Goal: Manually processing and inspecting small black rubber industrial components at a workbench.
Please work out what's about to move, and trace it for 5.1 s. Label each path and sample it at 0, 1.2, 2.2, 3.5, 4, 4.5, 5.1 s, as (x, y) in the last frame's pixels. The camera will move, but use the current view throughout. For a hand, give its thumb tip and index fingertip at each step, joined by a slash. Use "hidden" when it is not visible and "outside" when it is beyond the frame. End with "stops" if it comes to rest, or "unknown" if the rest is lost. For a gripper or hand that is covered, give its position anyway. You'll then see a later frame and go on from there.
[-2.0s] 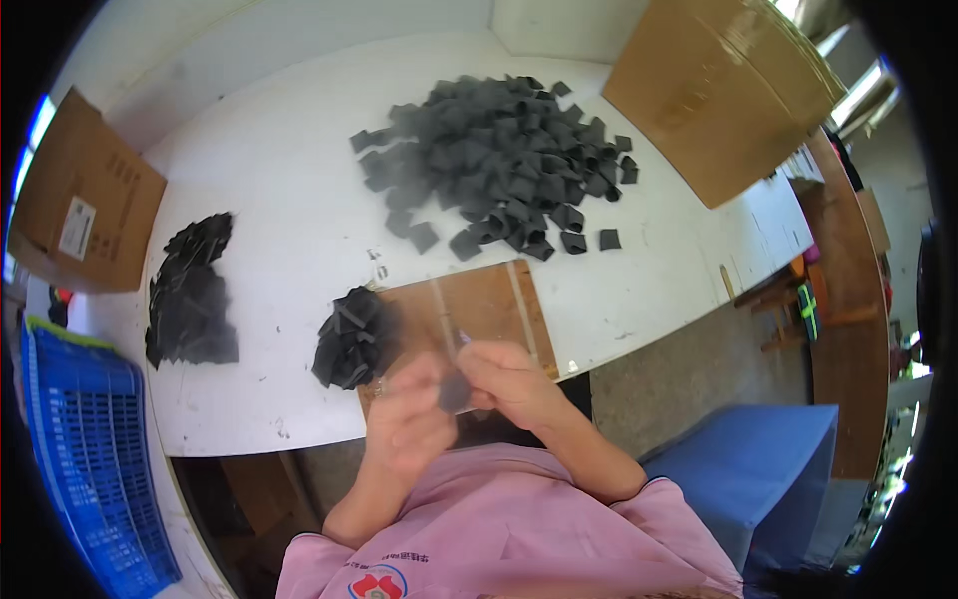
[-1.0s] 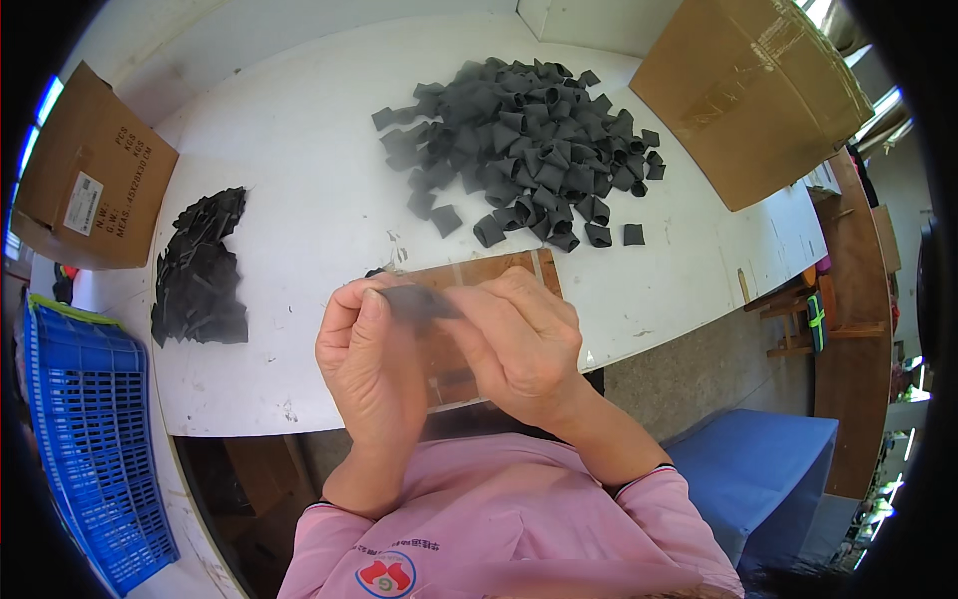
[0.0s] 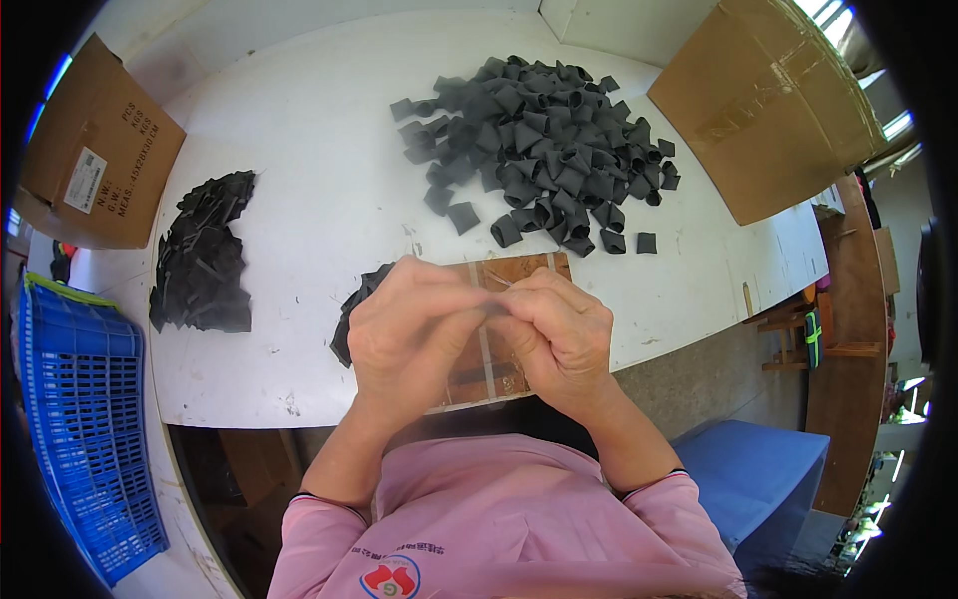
small black rubber sleeve: hidden (479, 362) (486, 341) (470, 298) (460, 306) (474, 309) (442, 308)
left hand: (481, 310)/(479, 292) (463, 356)/(466, 345) (469, 348)/(464, 339) (447, 284)/(460, 244) (432, 302)/(435, 292) (452, 320)/(443, 307) (405, 314)/(407, 306)
right hand: (490, 319)/(501, 306) (487, 359)/(493, 351) (501, 351)/(501, 340) (478, 275)/(478, 301) (474, 340)/(504, 290) (485, 325)/(497, 303) (484, 321)/(490, 296)

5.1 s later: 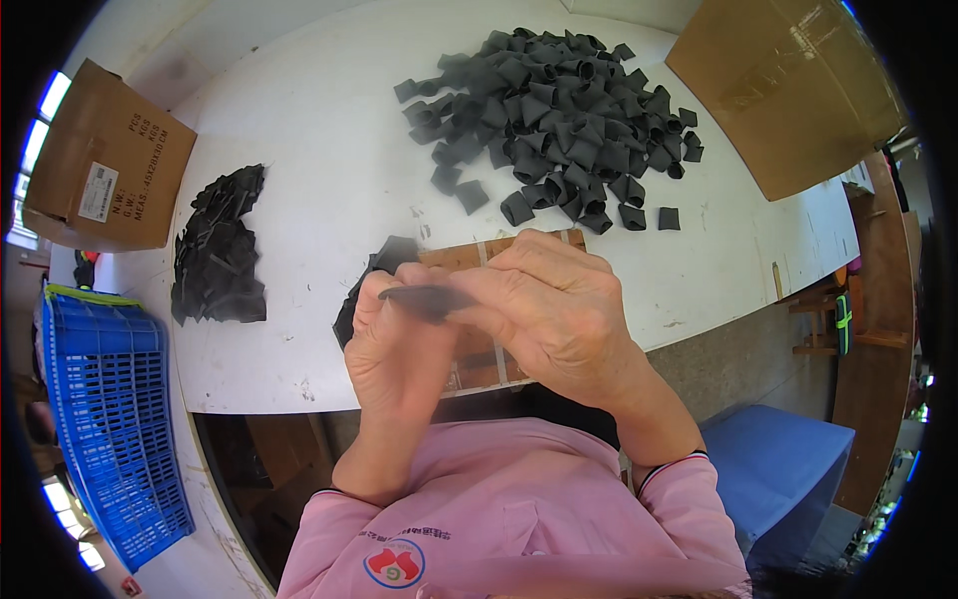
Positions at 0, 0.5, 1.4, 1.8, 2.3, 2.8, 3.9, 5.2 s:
small black rubber sleeve: (425, 301) (458, 302) hidden hidden hidden hidden hidden hidden
small black rubber sleeve: hidden hidden (423, 275) (473, 334) (479, 337) (453, 297) (427, 295) hidden
left hand: (386, 308)/(390, 300) (440, 314)/(447, 291) (434, 303)/(432, 291) (464, 335)/(463, 335) (468, 342)/(462, 324) (402, 304)/(429, 283) (371, 303)/(386, 284) (407, 281)/(390, 261)
right hand: (471, 312)/(475, 287) (473, 312)/(491, 297) (526, 307)/(514, 325) (474, 353)/(487, 339) (501, 332)/(496, 329) (473, 258)/(485, 298) (450, 326)/(474, 289) (554, 194)/(528, 208)

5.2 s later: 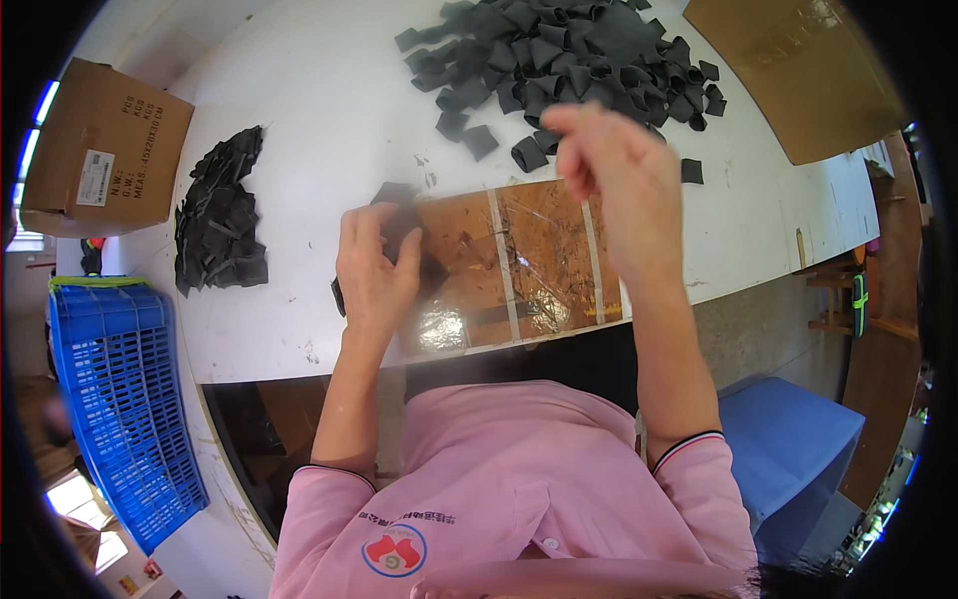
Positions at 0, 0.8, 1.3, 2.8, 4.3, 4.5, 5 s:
small black rubber sleeve: (398, 229) (461, 294) (487, 302) (472, 238) (457, 231) (457, 223) hidden
left hand: (412, 232)/(393, 212) (439, 326)/(448, 327) (449, 288)/(459, 298) (423, 236)/(444, 205) (451, 237)/(441, 220) (416, 219)/(408, 204) (413, 237)/(409, 227)
right hand: (568, 129)/(540, 146) (472, 302)/(476, 327) (518, 307)/(510, 278) (483, 194)/(495, 249) (485, 245)/(506, 240) (481, 229)/(506, 231) (513, 280)/(508, 287)

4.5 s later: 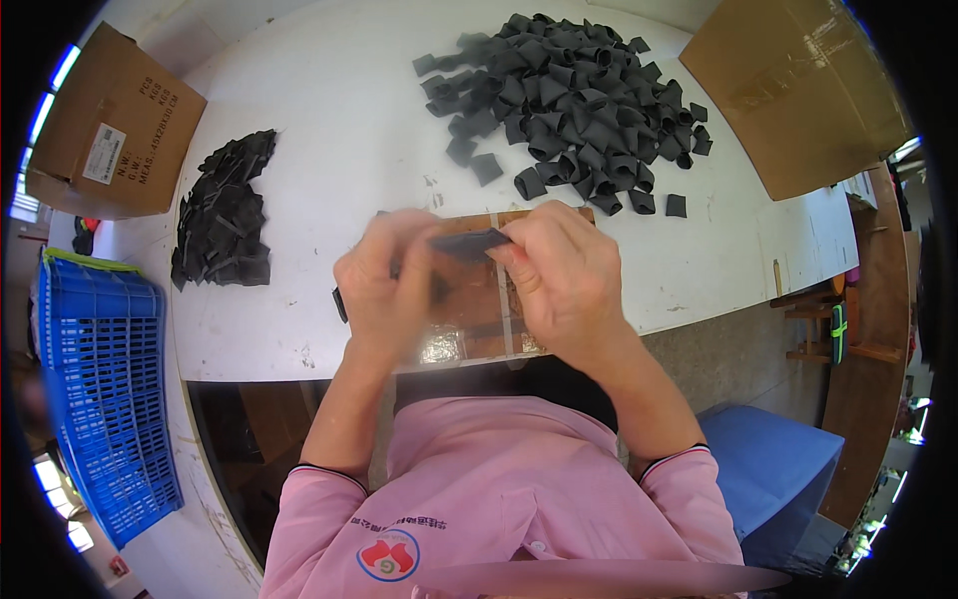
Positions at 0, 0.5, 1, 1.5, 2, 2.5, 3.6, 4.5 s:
small black rubber sleeve: hidden hidden (467, 324) (478, 319) (448, 315) (445, 334) (513, 291) (485, 255)
left hand: (428, 236)/(421, 221) (414, 256)/(411, 246) (452, 283)/(455, 283) (449, 321)/(452, 317) (423, 308)/(426, 312) (436, 336)/(431, 332) (490, 294)/(491, 286) (449, 244)/(455, 219)
right hand: (493, 248)/(515, 251) (512, 299)/(506, 306) (470, 307)/(473, 312) (489, 296)/(474, 307) (470, 287)/(447, 311) (450, 344)/(456, 325) (537, 258)/(525, 291) (495, 226)/(497, 252)

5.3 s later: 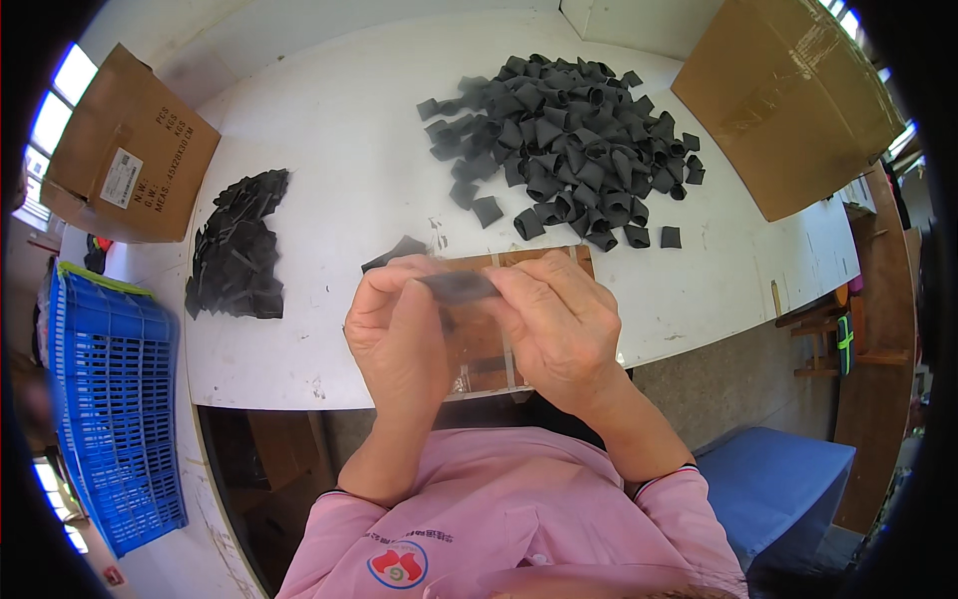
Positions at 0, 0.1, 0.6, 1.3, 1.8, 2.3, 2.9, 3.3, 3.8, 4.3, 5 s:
small black rubber sleeve: (457, 286) (462, 294) (504, 287) (486, 293) hidden hidden hidden hidden hidden hidden hidden
small black rubber sleeve: hidden hidden hidden hidden hidden (467, 314) (482, 341) (493, 360) (484, 344) (491, 342) (493, 290)
left hand: (417, 286)/(425, 286) (428, 296)/(432, 296) (486, 295)/(490, 272) (474, 301)/(484, 279) (425, 259)/(415, 248) (428, 315)/(450, 304) (492, 374)/(496, 357) (474, 359)/(475, 356) (473, 346)/(475, 341) (467, 337)/(469, 322) (475, 286)/(462, 234)
right hand: (485, 304)/(498, 280) (495, 303)/(502, 281) (503, 306)/(505, 285) (490, 305)/(500, 296) (539, 282)/(523, 292) (463, 365)/(473, 345) (526, 361)/(521, 352) (519, 342)/(523, 328) (501, 353)/(504, 341) (509, 325)/(500, 341) (501, 296)/(521, 259)

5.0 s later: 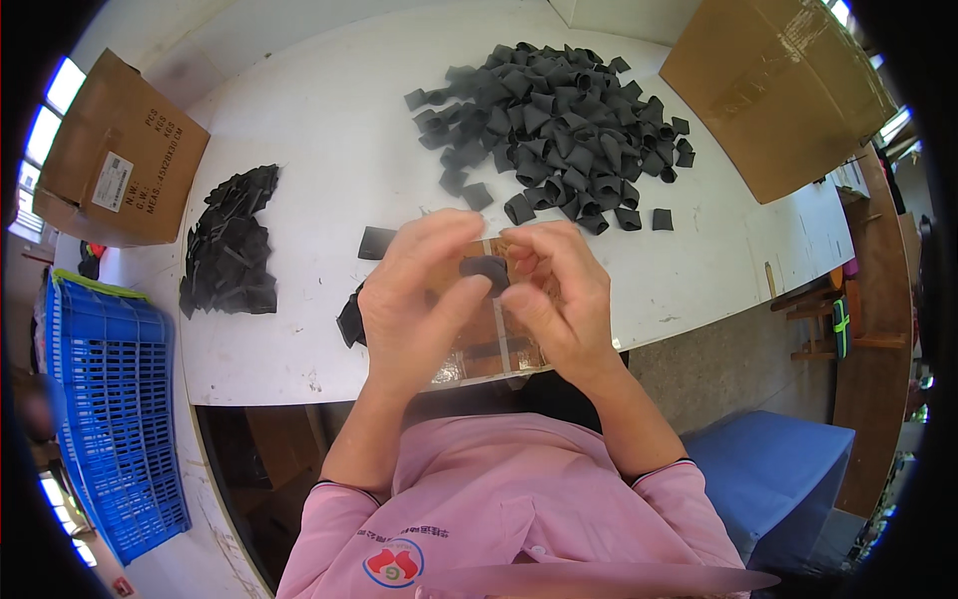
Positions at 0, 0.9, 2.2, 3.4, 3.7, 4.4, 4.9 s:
small black rubber sleeve: (484, 274) (453, 282) hidden hidden hidden hidden hidden
small black rubber sleeve: (377, 243) (377, 243) (472, 321) (481, 326) (468, 287) (450, 266) (452, 276)
left hand: (465, 271)/(451, 219) (428, 284)/(434, 270) (449, 325)/(448, 306) (467, 321)/(462, 299) (424, 282)/(447, 250) (409, 258)/(420, 251) (413, 268)/(419, 263)
right hand: (491, 279)/(511, 242) (482, 281)/(492, 272) (478, 344)/(493, 328) (507, 312)/(502, 323) (488, 244)/(492, 281) (474, 288)/(488, 261) (476, 293)/(491, 283)

